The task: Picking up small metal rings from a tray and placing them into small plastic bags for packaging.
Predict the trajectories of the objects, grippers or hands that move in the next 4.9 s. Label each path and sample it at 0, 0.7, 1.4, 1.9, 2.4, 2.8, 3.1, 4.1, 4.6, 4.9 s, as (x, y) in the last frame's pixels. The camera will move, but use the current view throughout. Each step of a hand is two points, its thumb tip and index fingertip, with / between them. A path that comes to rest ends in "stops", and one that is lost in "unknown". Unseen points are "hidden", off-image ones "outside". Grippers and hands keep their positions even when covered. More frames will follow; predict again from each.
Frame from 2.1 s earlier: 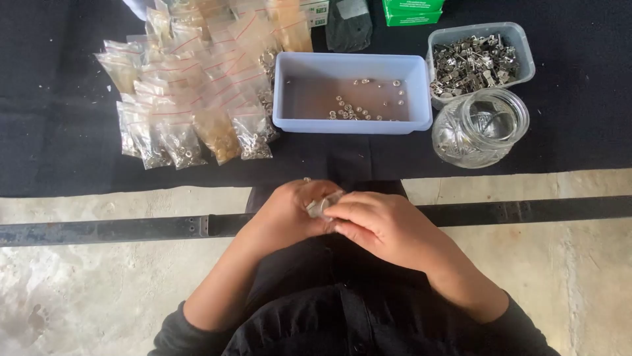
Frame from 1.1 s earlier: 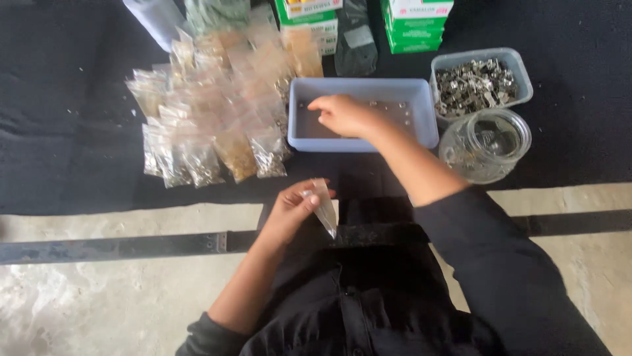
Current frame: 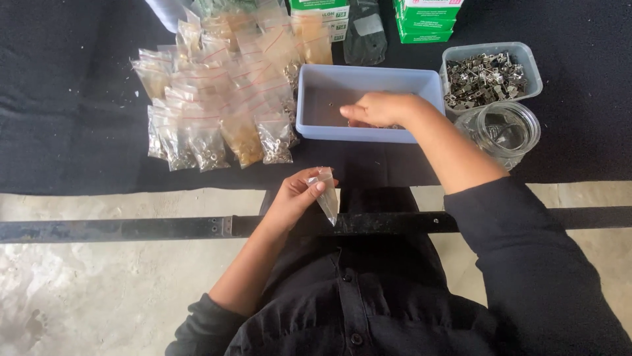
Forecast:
right hand: (340, 107)/(351, 124) (310, 91)/(304, 119) (310, 89)/(306, 127) (322, 92)/(318, 125) (345, 94)/(355, 125) (392, 101)/(400, 130) (389, 101)/(401, 128) (386, 109)/(382, 104) (388, 106)/(375, 106) (372, 115)/(386, 102)

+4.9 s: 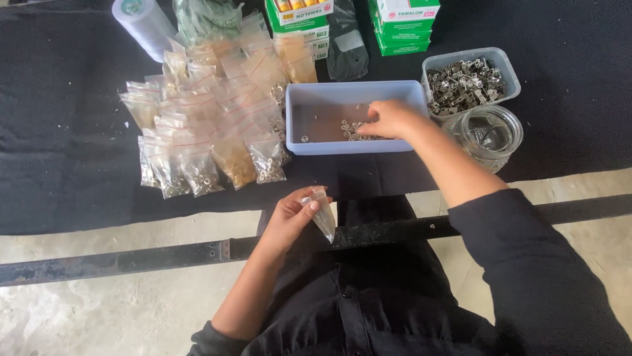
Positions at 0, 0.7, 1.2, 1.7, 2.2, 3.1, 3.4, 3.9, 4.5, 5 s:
small clear zip bag: (323, 215) (317, 200) (319, 171) (317, 139) (331, 104) (336, 106) (334, 105) (336, 105) (300, 97) (300, 98)
bunch of small metal rings: hidden (358, 132) (387, 131) (381, 105) (372, 108) (340, 96) hidden hidden hidden hidden
left hand: (324, 203)/(327, 190) (318, 192)/(319, 174) (328, 162)/(317, 147) (320, 134)/(309, 117) (341, 114)/(329, 90) (345, 116)/(333, 96) (344, 115)/(330, 94) (345, 114)/(333, 98) (310, 96)/(298, 79) (311, 99)/(298, 83)
right hand: (360, 129)/(372, 115) (358, 135)/(354, 127) (383, 125)/(388, 117) (382, 97)/(383, 92) (361, 100)/(363, 93) (349, 97)/(333, 99) (345, 88)/(328, 99) (353, 50)/(306, 62) (365, 110)/(356, 116) (341, 123)/(342, 129)

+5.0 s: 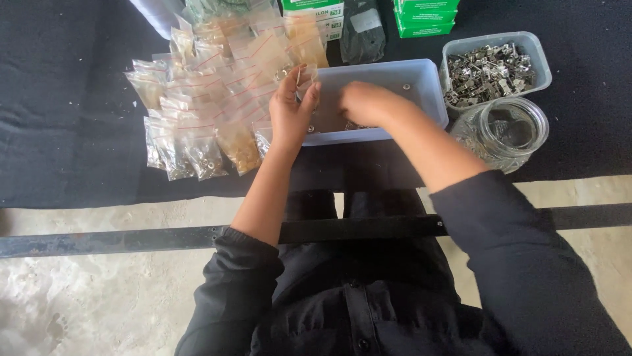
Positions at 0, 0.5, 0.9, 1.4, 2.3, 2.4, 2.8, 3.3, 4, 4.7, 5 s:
small clear zip bag: (305, 85) (308, 84) (308, 85) (309, 85) (309, 85) (309, 86) (309, 86) (335, 84) (346, 94) stops
bunch of small metal rings: hidden hidden hidden hidden hidden hidden hidden (372, 116) (364, 83) (347, 75) (347, 76)
left hand: (317, 86)/(304, 68) (318, 87)/(306, 69) (319, 87)/(307, 70) (319, 88)/(306, 71) (319, 87)/(309, 70) (319, 86)/(309, 71) (319, 87)/(309, 71) (348, 89)/(337, 68) (353, 107)/(344, 83) (347, 104)/(341, 84) (349, 104)/(338, 84)
right hand: (348, 113)/(349, 119) (411, 104)/(412, 110) (395, 97)/(367, 90) (399, 99)/(377, 99) (357, 128)/(369, 126) (366, 128)/(378, 126) (359, 131)/(380, 124) (383, 127)/(373, 128) (356, 80)/(359, 73) (344, 73)/(346, 67) (346, 79)/(346, 73)

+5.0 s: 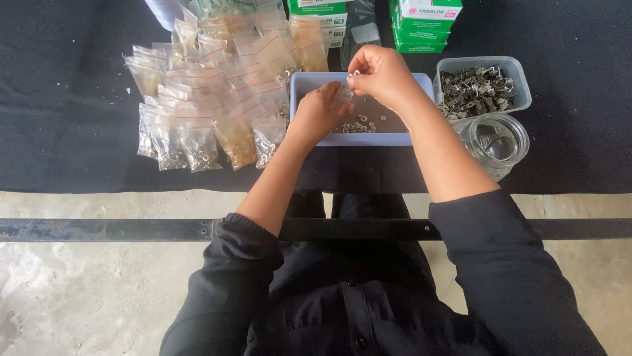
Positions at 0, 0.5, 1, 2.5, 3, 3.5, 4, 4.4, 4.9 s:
small clear zip bag: (344, 95) (344, 94) (343, 95) (329, 83) (329, 85) (332, 86) (348, 100) (354, 101) (350, 98)
bunch of small metal rings: hidden hidden hidden hidden hidden (373, 129) (377, 126) (373, 89) (357, 92)
left hand: (350, 106)/(340, 87) (350, 106)/(340, 86) (350, 105)/(342, 87) (340, 85)/(324, 68) (339, 87)/(325, 70) (340, 90)/(329, 71) (353, 105)/(346, 91) (358, 113)/(350, 92) (357, 109)/(349, 102)
right hand: (350, 81)/(350, 75) (356, 85)/(348, 80) (358, 80)/(342, 80) (385, 109)/(373, 110) (368, 136)/(366, 135) (378, 136)/(379, 135) (378, 134)/(375, 126) (372, 96)/(370, 87) (357, 96)/(351, 89)

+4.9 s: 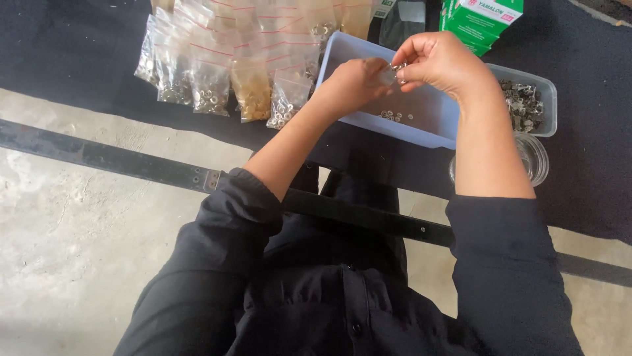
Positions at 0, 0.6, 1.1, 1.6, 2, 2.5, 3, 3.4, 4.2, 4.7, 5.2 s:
small clear zip bag: (386, 76) (385, 75) (383, 74) (381, 75) (383, 69) (408, 102) (404, 125) (362, 169) (338, 170) (331, 168) (331, 170)
left hand: (391, 91)/(383, 81) (387, 90)/(383, 74) (388, 88)/(383, 69) (387, 87)/(382, 67) (385, 82)/(381, 59) (418, 85)/(433, 56) (427, 112)/(432, 126) (364, 165)/(381, 137) (355, 185)/(358, 171) (344, 182)/(348, 169) (346, 183)/(349, 170)
right hand: (398, 76)/(394, 67) (402, 71)/(393, 64) (399, 66)/(387, 65) (394, 63)/(387, 59) (409, 59)/(407, 41) (427, 120)/(394, 109) (395, 149)/(396, 139) (372, 183)/(365, 167) (369, 100)/(364, 96) (388, 124)/(384, 122) (398, 116)/(400, 115)

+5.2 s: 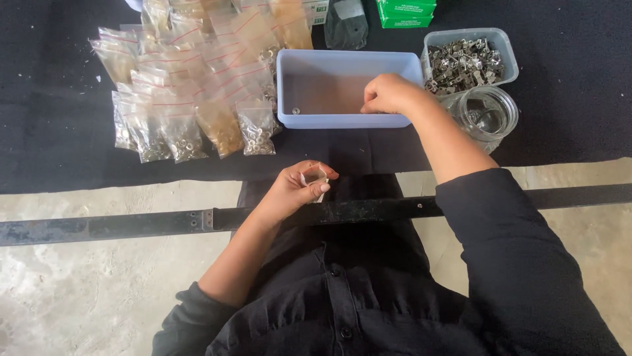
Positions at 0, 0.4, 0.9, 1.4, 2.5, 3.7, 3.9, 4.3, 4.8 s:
small clear zip bag: (314, 180) (314, 179) (313, 178) (311, 158) (349, 88) (351, 82) stops
bunch of small metal rings: hidden hidden (373, 110) (371, 109) (368, 101) (372, 77) (375, 69) (368, 65) (369, 62)
left hand: (331, 187)/(331, 174) (332, 185)/(332, 172) (332, 186)/(332, 172) (332, 160)/(331, 142) (358, 101)/(351, 80) (354, 97)/(348, 75) stops
right hand: (363, 110)/(366, 108) (365, 120)/(386, 117) (381, 123)/(376, 115) (368, 108)/(366, 95) (354, 83)/(359, 87) (372, 74)/(372, 65) (376, 73)/(371, 58) (367, 78)/(356, 68) (368, 78)/(354, 74)

